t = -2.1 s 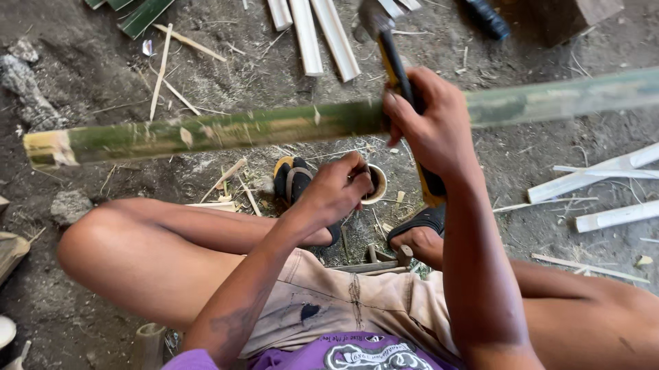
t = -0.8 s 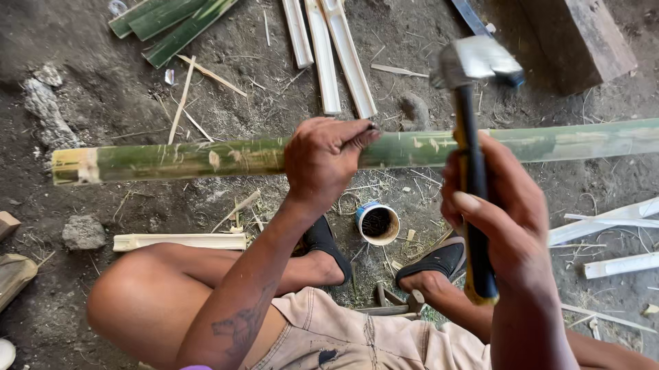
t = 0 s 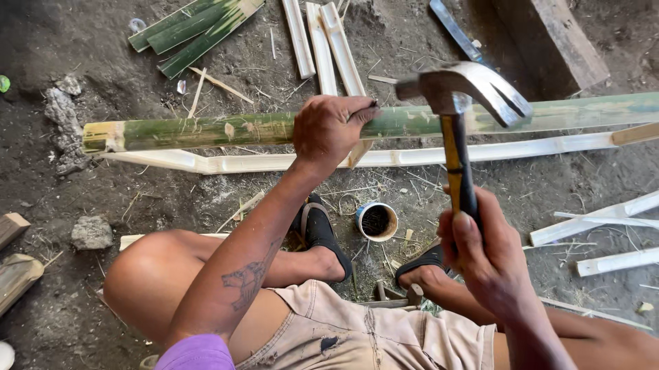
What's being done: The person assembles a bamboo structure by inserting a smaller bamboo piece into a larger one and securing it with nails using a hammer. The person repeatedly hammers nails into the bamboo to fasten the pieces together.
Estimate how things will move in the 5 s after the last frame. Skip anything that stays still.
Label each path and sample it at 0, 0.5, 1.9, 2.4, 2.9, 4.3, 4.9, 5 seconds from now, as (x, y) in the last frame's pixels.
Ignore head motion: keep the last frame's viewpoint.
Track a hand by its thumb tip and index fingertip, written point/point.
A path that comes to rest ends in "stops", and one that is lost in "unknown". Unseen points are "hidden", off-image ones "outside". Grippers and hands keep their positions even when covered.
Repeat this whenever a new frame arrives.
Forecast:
claw hammer with black and yellow handle: (457, 159) (437, 142) (433, 142) (458, 128) (484, 102) (430, 110) stops
long bamboo frame with green top rail: (381, 122) (385, 127) (383, 123) (385, 124) (384, 114) (380, 90) stops
left hand: (377, 112)/(373, 105) (374, 122)/(375, 117) (376, 141)/(371, 121) (379, 148)/(370, 127) (373, 138)/(361, 75) (376, 209)/(376, 211) (371, 211)/(371, 209) (370, 210)/(371, 208)
right hand: (461, 222)/(453, 201) (443, 179)/(455, 192) (452, 171)/(452, 178) (472, 166)/(477, 183) (480, 165)/(472, 179) (429, 140)/(433, 154) stops

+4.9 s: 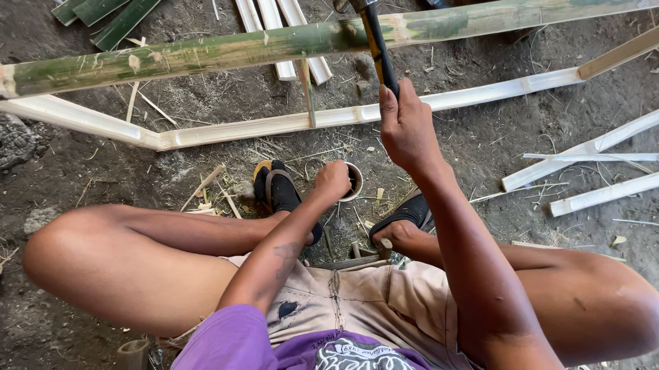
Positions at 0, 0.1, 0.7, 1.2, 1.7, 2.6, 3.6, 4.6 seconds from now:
claw hammer with black and yellow handle: (381, 57) (381, 56) (388, 51) (400, 59) (408, 49) (389, 36) (422, 19) (400, 49)
small metal nail: hidden (347, 183) (313, 71) (314, 24) (321, 27) (325, 34) (324, 46) (324, 46)
left hand: (347, 177)/(347, 175) (345, 176)/(346, 174) (309, 85)/(312, 65) (317, 30)/(317, 33) (324, 34)/(324, 35) (323, 36)/(324, 37) (298, 59)/(287, 59) (314, 72)/(286, 57)
right hand: (382, 89)/(391, 104) (382, 87)/(392, 104) (391, 82)/(398, 99) (409, 87)/(406, 101) (423, 106)/(415, 114) (414, 88)/(420, 109) (447, 81)/(452, 97) (402, 102)/(403, 109)

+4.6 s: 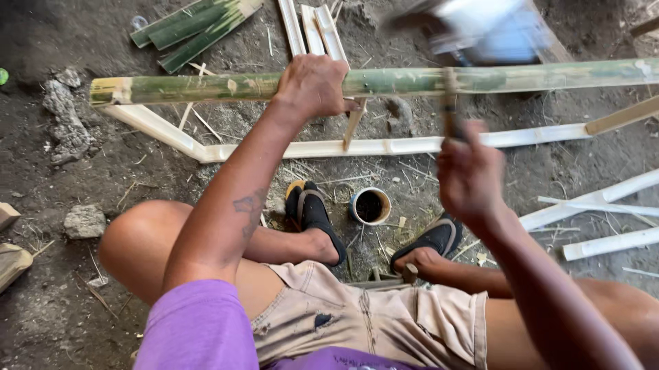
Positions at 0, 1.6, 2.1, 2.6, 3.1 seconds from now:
claw hammer with black and yellow handle: (451, 92) hidden hidden (413, 203) (413, 203)
long bamboo frame with green top rail: (377, 82) (220, 73) (242, 64) (227, 61) (307, 92)
short split bamboo piece: hidden (154, 232) (202, 226) (175, 127) (373, 83)
left hand: (354, 107)/(331, 92) (186, 68)/(148, 47) (213, 212)/(187, 243) (227, 150)/(230, 123) (305, 139)/(307, 80)
right hand: (450, 136)/(445, 143) (244, 107)/(229, 51) (272, 100)/(258, 46) (251, 73)/(240, 46) (362, 91)/(358, 67)

